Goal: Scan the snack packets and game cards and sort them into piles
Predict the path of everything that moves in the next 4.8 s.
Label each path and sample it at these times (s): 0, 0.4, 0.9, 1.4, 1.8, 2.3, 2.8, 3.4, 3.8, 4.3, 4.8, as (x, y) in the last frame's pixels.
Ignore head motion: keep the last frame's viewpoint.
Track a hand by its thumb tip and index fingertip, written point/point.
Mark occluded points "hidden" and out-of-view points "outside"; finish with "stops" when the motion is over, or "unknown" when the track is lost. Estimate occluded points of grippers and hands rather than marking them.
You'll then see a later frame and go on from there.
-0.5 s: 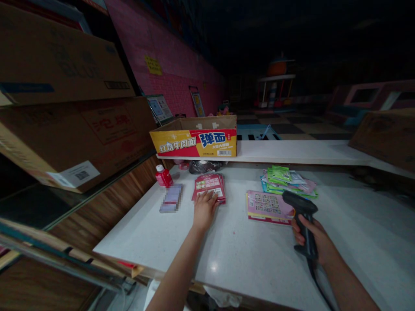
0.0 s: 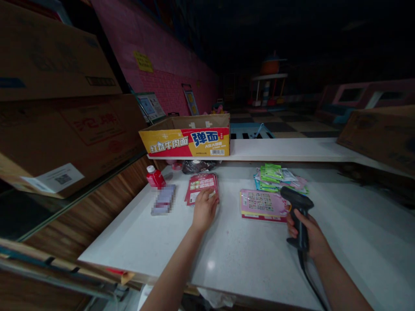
black barcode scanner: (300, 211) (309, 209) (308, 209) (307, 207) (290, 213) (287, 214) (287, 214) (294, 212) (295, 215) (295, 215) (301, 211)
pink game card pack: (262, 203) (264, 201) (265, 202) (251, 175) (243, 174) (235, 173) (235, 173) (224, 173) (198, 182) (199, 187) (202, 188)
left hand: (216, 200)/(220, 194) (249, 204)/(249, 188) (249, 207)/(247, 193) (244, 186)/(240, 185) unknown
right hand: (292, 210)/(289, 211) (303, 205)/(297, 205) (302, 203)/(297, 205) (302, 205)/(300, 209) (284, 213)/(280, 212) (280, 218)/(277, 218) (280, 217)/(277, 218) (287, 212)/(285, 215) (288, 214)/(284, 214) (288, 214)/(286, 216) (293, 210)/(293, 216)

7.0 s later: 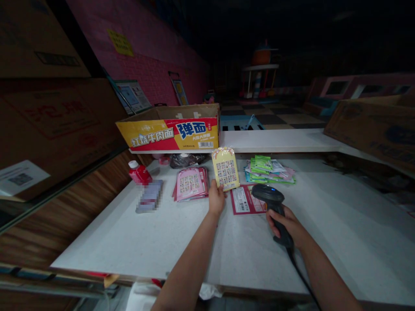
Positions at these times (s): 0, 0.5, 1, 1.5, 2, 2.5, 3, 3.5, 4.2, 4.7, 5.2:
black barcode scanner: (274, 207) (274, 208) (279, 207) (278, 208) (279, 208) (280, 206) (290, 202) (290, 201) (284, 203) (275, 206) (278, 207)
yellow game card pack: (226, 168) (226, 169) (227, 170) (186, 176) (186, 183) stops
red game card pack: (249, 200) (249, 200) (249, 200) (249, 200) (249, 200) (249, 200) (254, 198) (255, 204) (235, 170) (226, 168) (226, 169)
left hand: (223, 184)/(220, 186) (223, 184)/(220, 186) (222, 183)/(221, 187) (177, 190)/(179, 191) (193, 196)/(195, 187) (194, 198)/(198, 189) (239, 204)/(237, 184) (239, 208)/(235, 191) (226, 185)/(224, 184) (220, 186)/(219, 183) (220, 185)/(219, 183)
right hand: (267, 210)/(267, 212) (268, 210)/(267, 212) (272, 205)/(272, 208) (272, 206)/(271, 210) (273, 206)/(273, 210) (274, 206)/(273, 208) (283, 198)/(281, 199) (283, 197)/(277, 197) (278, 201)/(272, 200) (269, 208)/(265, 207) (271, 208)/(268, 207)

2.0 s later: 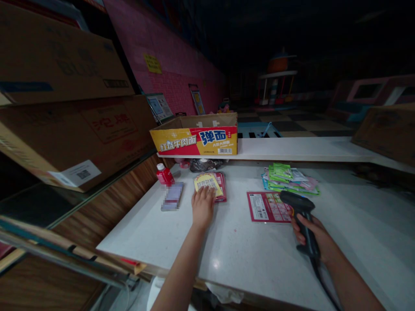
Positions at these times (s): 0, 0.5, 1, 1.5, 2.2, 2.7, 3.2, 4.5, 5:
black barcode scanner: (302, 216) (302, 214) (314, 210) (314, 210) (307, 211) (297, 214) (300, 215) stops
red game card pack: (269, 206) (269, 206) (273, 205) (274, 211) (255, 175) (245, 173) (245, 173) (211, 186) (210, 185)
left hand: (213, 198)/(215, 189) (214, 199)/(218, 191) (257, 210)/(255, 189) (257, 213)/(252, 197) (245, 189)/(242, 188) (239, 189)/(237, 187) (239, 189)/(237, 187) (197, 195)/(195, 191) (223, 204)/(228, 193)
right hand: (295, 214)/(294, 218) (296, 213)/(294, 216) (306, 206)/(303, 208) (305, 204)/(299, 205) (300, 209)/(294, 207) (291, 215)/(286, 214) (293, 215)/(289, 214) (298, 213)/(293, 212) (298, 212)/(292, 213)

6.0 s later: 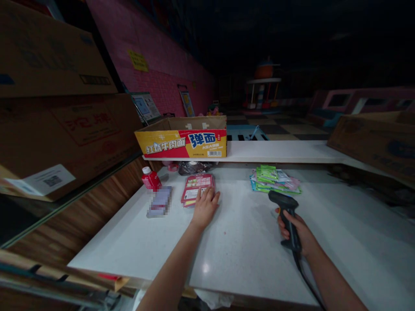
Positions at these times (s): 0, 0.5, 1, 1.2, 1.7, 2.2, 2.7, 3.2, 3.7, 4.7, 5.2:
black barcode scanner: (287, 213) (288, 203) (309, 201) (310, 201) (310, 200) (293, 206) (289, 207) (293, 210) (293, 210) (295, 210) (303, 206)
green snack packet: (267, 171) (267, 171) (267, 171) (268, 169) (270, 170) (239, 178) (239, 181) (240, 181) (239, 187) (228, 183) (228, 180)
left hand: (216, 204)/(220, 194) (241, 199)/(245, 191) (255, 180)/(257, 177) (262, 171)/(259, 172) (264, 174)/(261, 175) (238, 187)/(231, 193) (234, 188)/(228, 193) (234, 188)/(229, 192) (232, 189)/(229, 194) (239, 195)/(229, 188) (241, 194)/(235, 186)
right hand: (282, 211)/(277, 212) (279, 200)/(277, 199) (304, 200)/(297, 197) (306, 198)/(297, 196) (305, 197)/(297, 196) (287, 205)/(280, 202) (281, 208)/(276, 205) (286, 209)/(283, 212) (287, 208)/(282, 211) (288, 206)/(284, 209) (294, 201)/(292, 203)

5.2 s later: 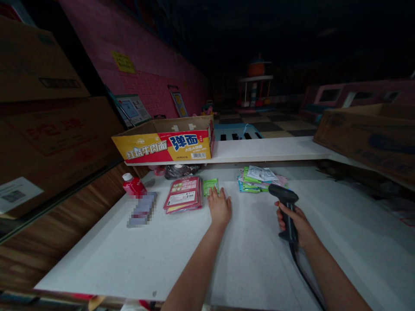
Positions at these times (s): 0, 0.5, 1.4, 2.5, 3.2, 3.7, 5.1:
black barcode scanner: (287, 207) (293, 204) (290, 203) (275, 215) (282, 209) (283, 209) (288, 206)
white snack packet: (261, 174) (264, 171) (241, 179) (235, 188) (233, 187) (211, 189) (208, 187)
left hand: (227, 197)/(222, 189) (252, 170)/(247, 171) (236, 181)/(231, 184) (229, 189)/(227, 190) (226, 190)/(222, 193) (213, 198)/(210, 195) (233, 191)/(234, 185)
right hand: (278, 203)/(277, 204) (284, 198)/(284, 201) (281, 200)/(280, 201) (269, 222)/(267, 219) (273, 207)/(272, 207) (274, 205)/(274, 206) (280, 201)/(279, 202)

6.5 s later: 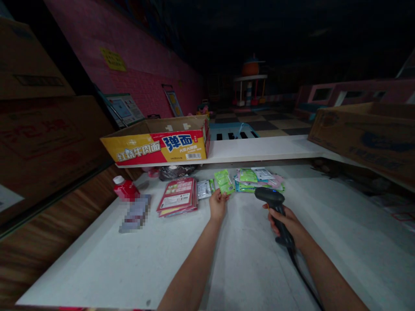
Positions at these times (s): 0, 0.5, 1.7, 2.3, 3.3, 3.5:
green snack packet: (223, 181) (224, 181) (223, 185) (184, 186) (180, 188) (180, 188)
left hand: (228, 192)/(226, 191) (226, 191)/(226, 190) (226, 192)/(224, 193) (179, 191)/(182, 189) (213, 189)/(210, 185) (233, 188)/(234, 183)
right hand: (268, 208)/(265, 207) (267, 215)/(266, 213) (273, 207)/(269, 207) (273, 208)/(271, 208) (273, 206)/(270, 207) (276, 203)/(273, 204)

